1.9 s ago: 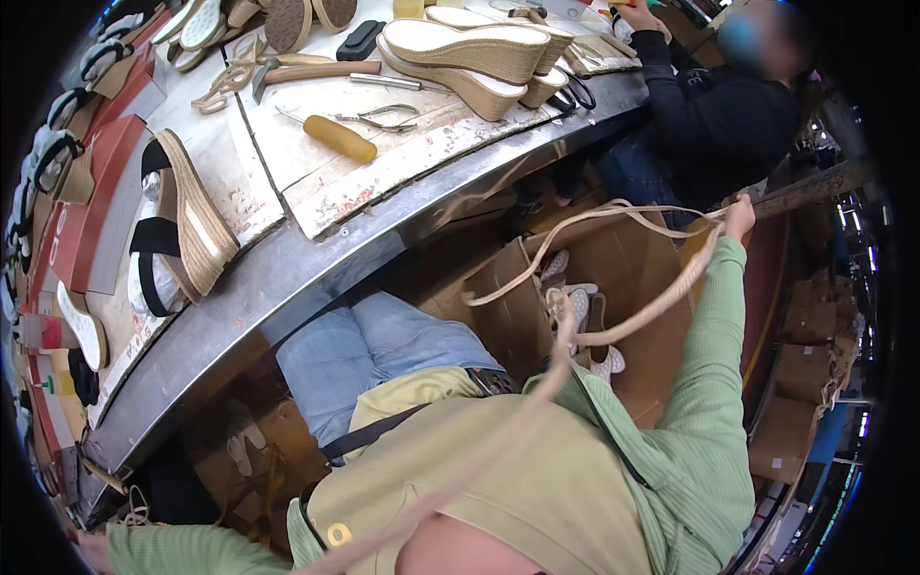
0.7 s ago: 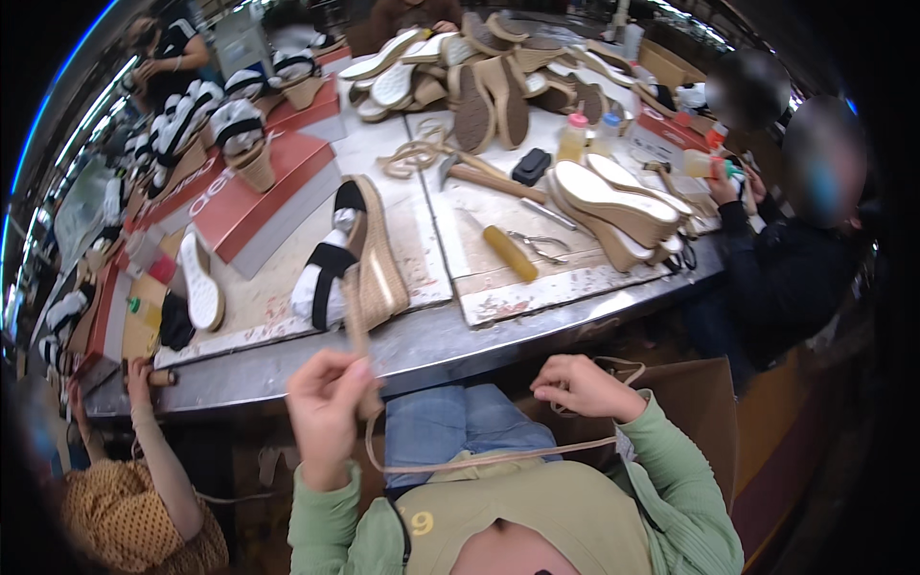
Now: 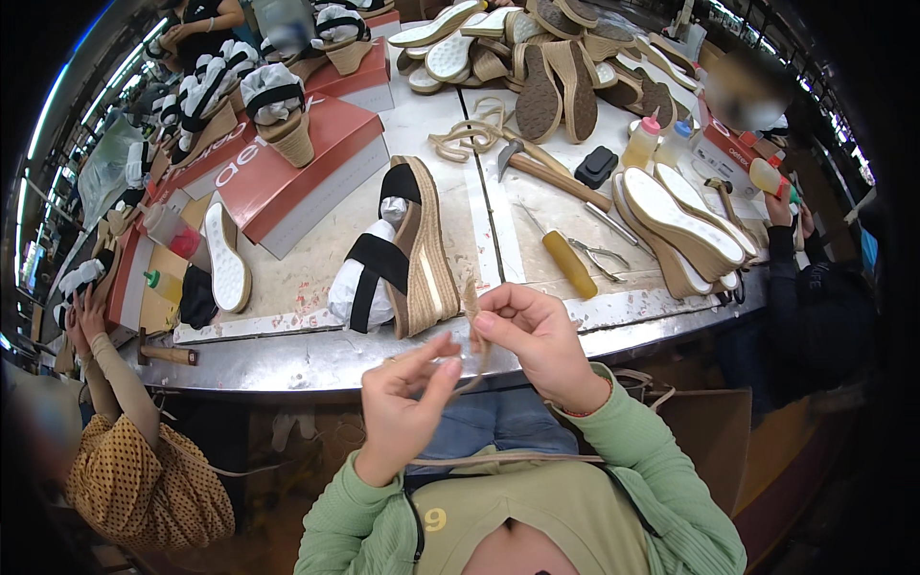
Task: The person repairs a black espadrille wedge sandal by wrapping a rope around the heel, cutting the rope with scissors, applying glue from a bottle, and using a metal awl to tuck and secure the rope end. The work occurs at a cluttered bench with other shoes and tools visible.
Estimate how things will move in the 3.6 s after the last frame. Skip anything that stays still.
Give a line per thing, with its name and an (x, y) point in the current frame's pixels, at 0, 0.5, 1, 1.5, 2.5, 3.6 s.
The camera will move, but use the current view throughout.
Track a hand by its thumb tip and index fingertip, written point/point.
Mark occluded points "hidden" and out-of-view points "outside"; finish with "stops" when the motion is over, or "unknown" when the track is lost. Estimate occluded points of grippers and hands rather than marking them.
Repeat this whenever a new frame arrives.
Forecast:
long braided jute rope: (479, 362) (467, 368) (462, 362) (465, 362) (470, 361) (509, 336)
left hand: (453, 361)/(452, 338) (411, 318)/(441, 299) (407, 319)/(424, 285) (394, 323)/(404, 307) (415, 325)/(432, 314) (479, 418)/(485, 370)
right hand: (477, 319)/(468, 308) (469, 349)/(457, 326) (460, 353)/(448, 327) (461, 349)/(451, 322) (464, 340)/(451, 316) (515, 255)/(502, 236)

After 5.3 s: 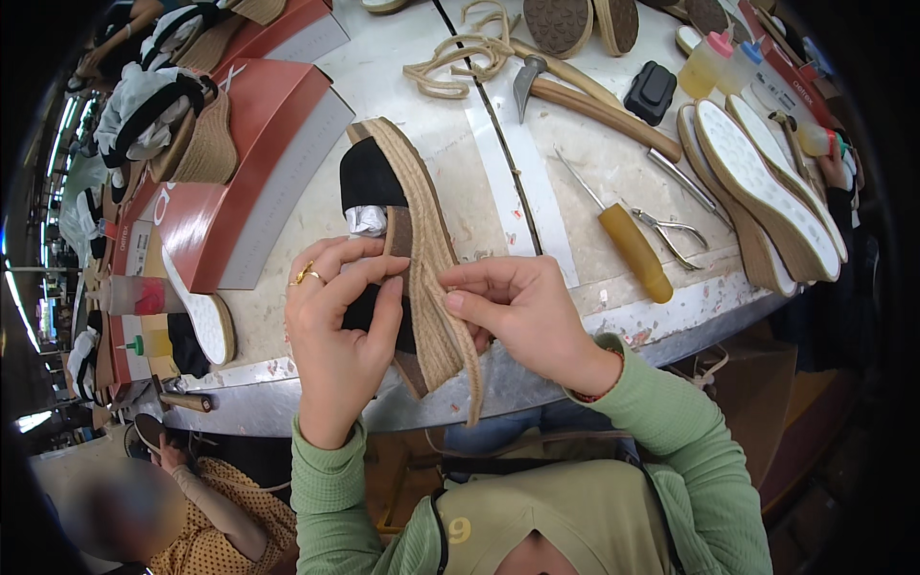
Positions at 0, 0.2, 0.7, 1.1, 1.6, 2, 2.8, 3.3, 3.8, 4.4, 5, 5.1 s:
left hand: (387, 284)/(388, 263) (386, 279)/(393, 259) (390, 280)/(395, 257) (390, 282)/(395, 260) (398, 312)/(407, 281) (398, 311)/(412, 279) (392, 277)/(372, 253) (403, 278)/(377, 250) (405, 262)/(376, 251) stops
right hand: (447, 299)/(438, 285) (446, 293)/(437, 276) (442, 288)/(435, 271) (439, 287)/(433, 271) (439, 285)/(433, 271) (438, 293)/(430, 276) (444, 298)/(451, 287) (443, 294)/(437, 276) (441, 271)/(443, 242) (423, 250)/(441, 202) (423, 253)/(434, 199) (421, 253)/(433, 199)

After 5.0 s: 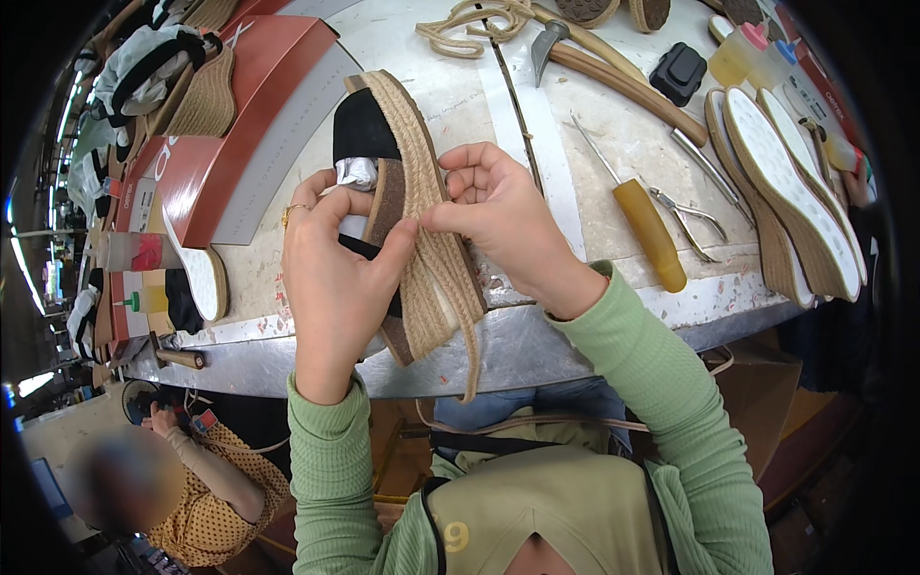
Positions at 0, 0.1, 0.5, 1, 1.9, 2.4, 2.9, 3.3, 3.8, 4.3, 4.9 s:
left hand: (405, 226)/(375, 215) (406, 226)/(376, 215) (402, 235)/(378, 214) (393, 239)/(375, 216) (396, 236)/(376, 216) (395, 239)/(377, 215) (392, 240)/(376, 212) (398, 235)/(375, 213) (409, 234)/(377, 214) (409, 231)/(375, 213) (418, 241)/(374, 218)
right hand: (422, 219)/(438, 164) (420, 219)/(437, 163) (419, 219)/(436, 166) (418, 231)/(437, 170) (446, 286)/(466, 269) (447, 293)/(465, 276) (444, 296)/(454, 249) (442, 297)/(456, 240) (447, 282)/(459, 238) (442, 271)/(446, 255) (448, 300)/(444, 269)

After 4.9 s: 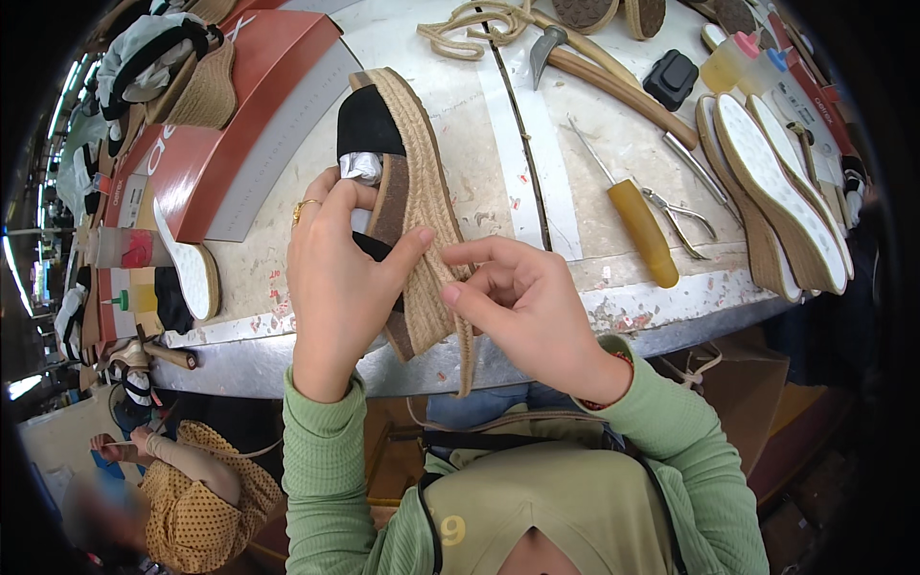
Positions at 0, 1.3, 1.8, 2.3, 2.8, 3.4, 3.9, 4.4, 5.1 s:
long braided jute rope: (466, 351) (482, 368) (475, 372) (482, 374) (480, 382) (484, 385) (480, 386) (479, 379) (479, 376)
left hand: (418, 237)/(375, 213) (428, 250)/(371, 210) (439, 261)/(376, 203) (437, 261)/(376, 203) (440, 280)/(364, 192) (443, 281)/(367, 190) (440, 270)/(365, 185) (426, 252)/(367, 187) (408, 304)/(484, 261)
right hand: (449, 295)/(444, 265) (455, 310)/(461, 307) (451, 319)/(455, 316) (454, 316)/(476, 319) (454, 315)/(476, 315) (458, 327)/(479, 318) (454, 320)/(478, 311) (452, 318)/(475, 307) (453, 309)/(478, 298)

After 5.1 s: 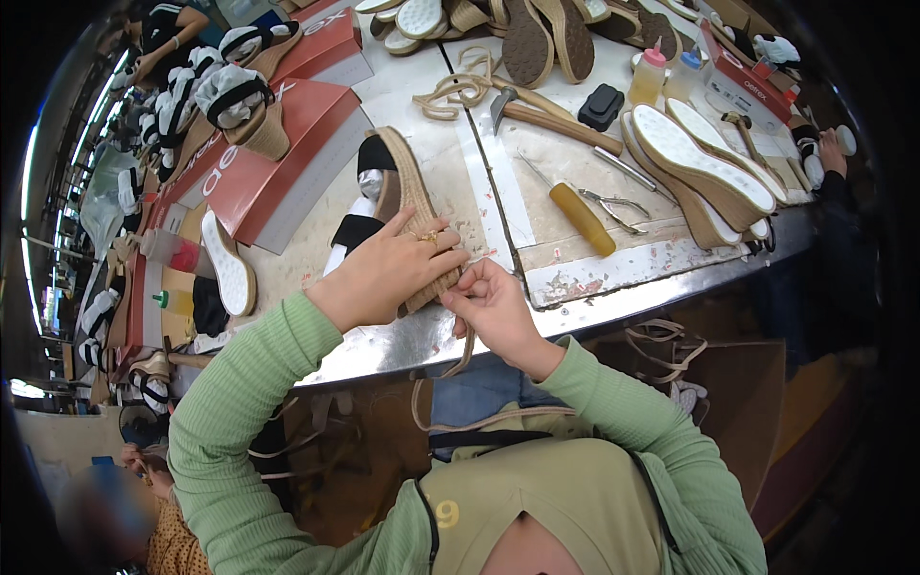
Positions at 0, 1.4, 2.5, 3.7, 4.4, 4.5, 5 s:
black espadrille wedge sandal: (398, 218) (396, 295) (365, 305) (352, 306) (349, 306) (336, 309) (319, 298)
long braided jute rope: (467, 351) (461, 341) (453, 342) (444, 340) (443, 333) stops
left hand: (409, 291)/(463, 252) (438, 348)/(371, 254) (407, 369)/(311, 286) (385, 370)/(290, 286) (375, 359)/(287, 275) (350, 338)/(272, 259) (324, 333)/(279, 210)
right hand: (444, 294)/(462, 286) (425, 301)/(445, 290) (382, 303)/(411, 290) (387, 280)/(400, 270) (381, 275)/(398, 261) (368, 271)/(390, 257) (357, 266)/(396, 258)

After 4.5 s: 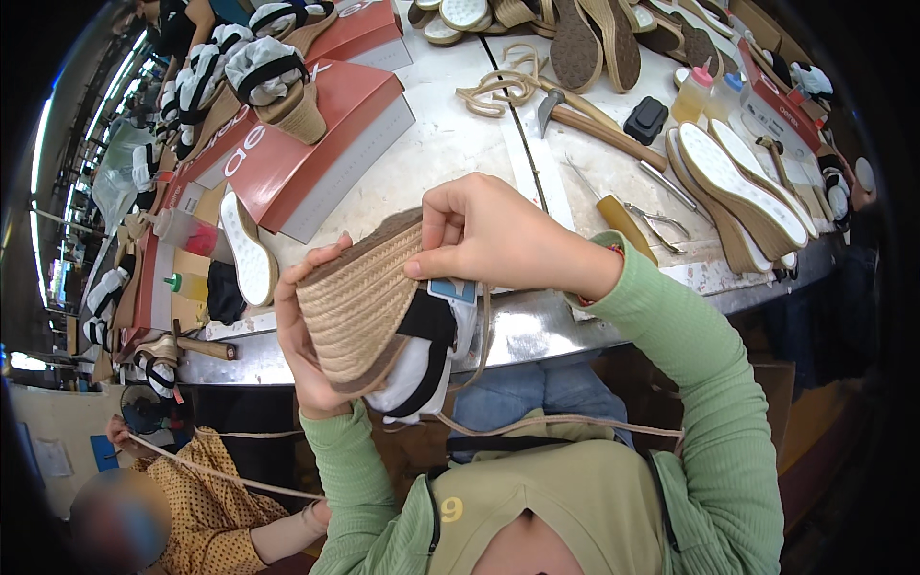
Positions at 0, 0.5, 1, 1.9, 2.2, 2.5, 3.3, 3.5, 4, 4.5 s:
black espadrille wedge sandal: (379, 312) (364, 301) (371, 287) (445, 202) (458, 226) (469, 294) (490, 405) (480, 412) (451, 415) (452, 409)
long braided jute rope: (484, 345) (489, 341) (495, 333) (483, 369) (474, 376) (473, 453) (486, 464) (485, 463) (468, 468) (472, 458)
left hand: (394, 345)/(308, 252) (370, 340)/(320, 199) (369, 343)/(340, 180) (282, 196)/(298, 155) (496, 399)/(476, 355) (460, 480)/(470, 462) (494, 431)/(509, 431) (490, 441)/(498, 441) (464, 450)/(470, 443) (470, 435)/(473, 438)
right hand: (415, 273)/(438, 259) (407, 268)/(447, 262) (424, 255)/(465, 241) (477, 177)/(476, 77) (505, 178)/(507, 110) (516, 263)/(513, 179) (512, 390)/(513, 335) (495, 398)/(493, 342) (462, 394)/(455, 343) (557, 313)/(558, 277)

